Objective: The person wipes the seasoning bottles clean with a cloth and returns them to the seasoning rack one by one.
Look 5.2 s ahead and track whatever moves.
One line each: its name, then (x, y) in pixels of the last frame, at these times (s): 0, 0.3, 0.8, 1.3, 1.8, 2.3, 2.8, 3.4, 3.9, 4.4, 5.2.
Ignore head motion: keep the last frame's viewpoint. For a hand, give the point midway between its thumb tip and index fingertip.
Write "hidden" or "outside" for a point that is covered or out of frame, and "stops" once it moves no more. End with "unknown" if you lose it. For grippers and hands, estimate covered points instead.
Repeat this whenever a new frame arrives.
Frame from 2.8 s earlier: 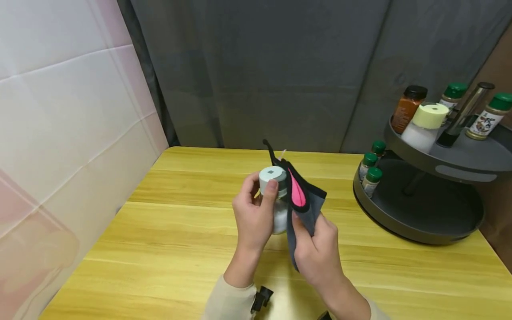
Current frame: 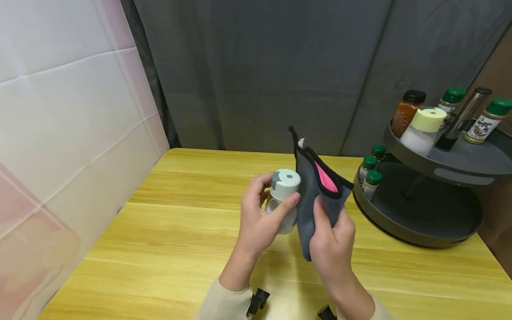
gray and pink cleaning cloth: (318, 193) (309, 204) (315, 198) (318, 195) (305, 211) (298, 217) (311, 201) (311, 195) (312, 210) (307, 217) (303, 214)
left hand: (280, 185) (274, 180) (278, 185) (280, 183) (272, 182) (269, 179) (278, 182) (283, 181) (278, 182) (269, 179) (270, 179)
right hand: (302, 193) (287, 203) (294, 200) (296, 195) (286, 199) (279, 210) (286, 207) (292, 203) (291, 201) (286, 209) (284, 215)

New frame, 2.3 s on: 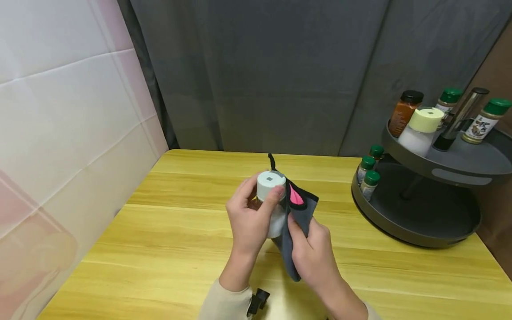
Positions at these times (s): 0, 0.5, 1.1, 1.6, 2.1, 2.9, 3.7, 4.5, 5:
clear salt shaker with pale blue cap: (273, 204) (279, 205) (283, 201) (281, 204) (278, 206) (278, 203) (283, 206) (285, 209) (273, 203)
gray and pink cleaning cloth: (296, 218) (308, 202) (308, 196) (310, 212) (304, 218) (301, 216) (309, 208) (313, 200) (303, 217)
left hand: (267, 181) (275, 183) (280, 182) (275, 183) (267, 180) (267, 181) (275, 185) (275, 187) (261, 179)
right hand: (277, 211) (283, 209) (290, 205) (288, 202) (283, 210) (282, 216) (290, 203) (291, 200) (282, 214)

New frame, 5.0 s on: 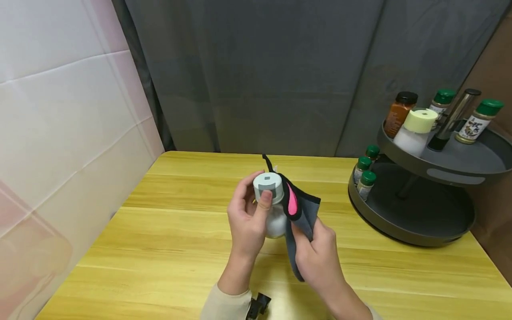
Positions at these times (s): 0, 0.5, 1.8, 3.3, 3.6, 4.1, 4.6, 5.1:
clear salt shaker with pale blue cap: (271, 204) (267, 201) (268, 197) (273, 201) (265, 195) (266, 192) (271, 194) (293, 166)
gray and pink cleaning cloth: (301, 218) (297, 229) (302, 231) (306, 223) (305, 228) (303, 228) (306, 222) (308, 248)
left hand: (258, 181) (244, 177) (251, 181) (258, 186) (252, 182) (253, 180) (258, 183) (285, 151)
right hand: (280, 215) (287, 206) (295, 202) (297, 198) (301, 201) (296, 199) (297, 199) (303, 221)

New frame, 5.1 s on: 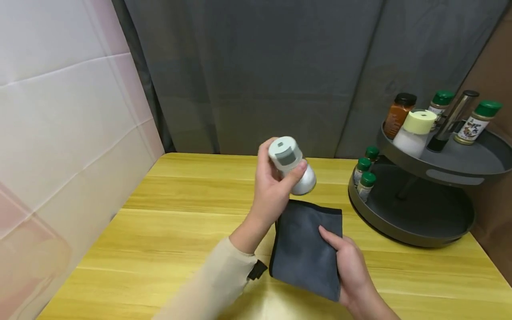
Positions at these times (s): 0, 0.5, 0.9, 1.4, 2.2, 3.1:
clear salt shaker with pale blue cap: (293, 166) (345, 159) (359, 173) (389, 193) (395, 204) (391, 205)
gray and pink cleaning cloth: (308, 249) (324, 254) (365, 264) (367, 268) (357, 261) (323, 203)
left hand: (285, 152) (342, 152) (352, 168) (381, 187) (388, 198) (271, 167)
right hand: (303, 222) (324, 228) (367, 234) (369, 237) (356, 234) (321, 183)

